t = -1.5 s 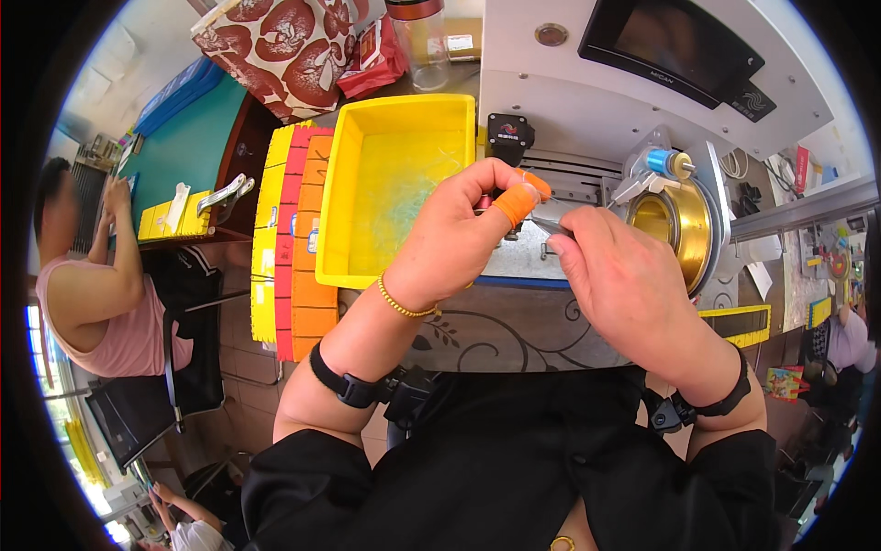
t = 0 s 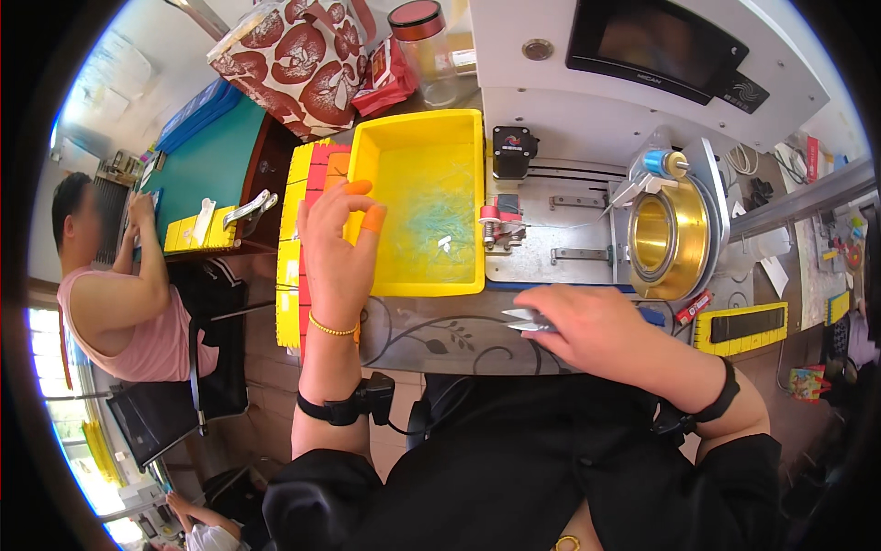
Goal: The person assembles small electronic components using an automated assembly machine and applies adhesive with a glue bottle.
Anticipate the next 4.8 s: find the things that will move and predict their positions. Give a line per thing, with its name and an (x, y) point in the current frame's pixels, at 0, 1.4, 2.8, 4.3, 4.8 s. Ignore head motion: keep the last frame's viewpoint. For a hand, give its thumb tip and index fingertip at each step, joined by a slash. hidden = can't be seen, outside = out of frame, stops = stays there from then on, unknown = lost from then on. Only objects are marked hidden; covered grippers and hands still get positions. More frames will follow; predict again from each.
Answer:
left hand: (384, 220)/(372, 187) (349, 195)/(386, 173) (244, 282)/(298, 183) (612, 331)/(636, 285) (741, 266)/(735, 224)
right hand: (536, 334)/(532, 298) (554, 254)/(553, 224) (450, 240)/(450, 222) (753, 291)/(767, 282) (758, 235)/(752, 225)

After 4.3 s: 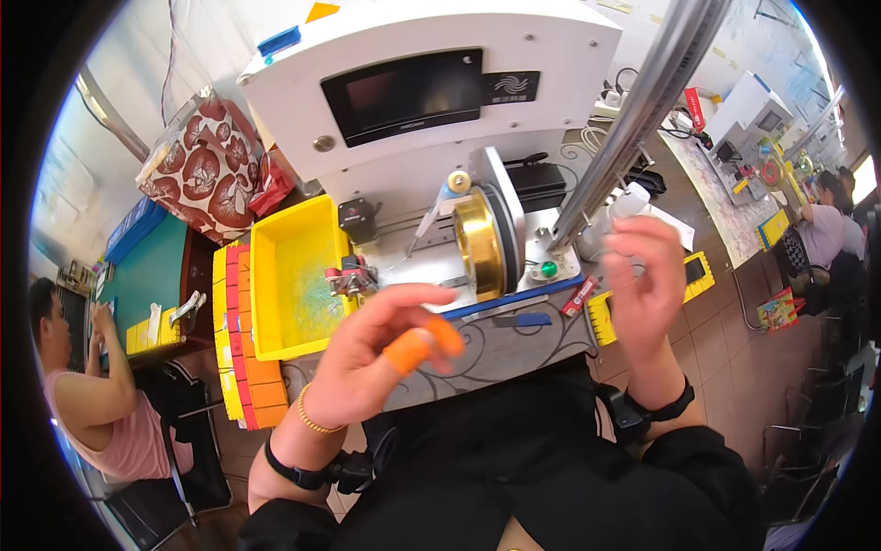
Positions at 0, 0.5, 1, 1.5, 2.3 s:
left hand: (425, 336)/(441, 292) (596, 237)/(582, 202) (601, 237)/(601, 241) (598, 256)/(601, 267) (611, 346)/(637, 295)
right hand: (593, 254)/(603, 239) (610, 201)/(604, 195) (638, 164)/(633, 163) (637, 175)/(627, 173) (778, 374)/(782, 371)

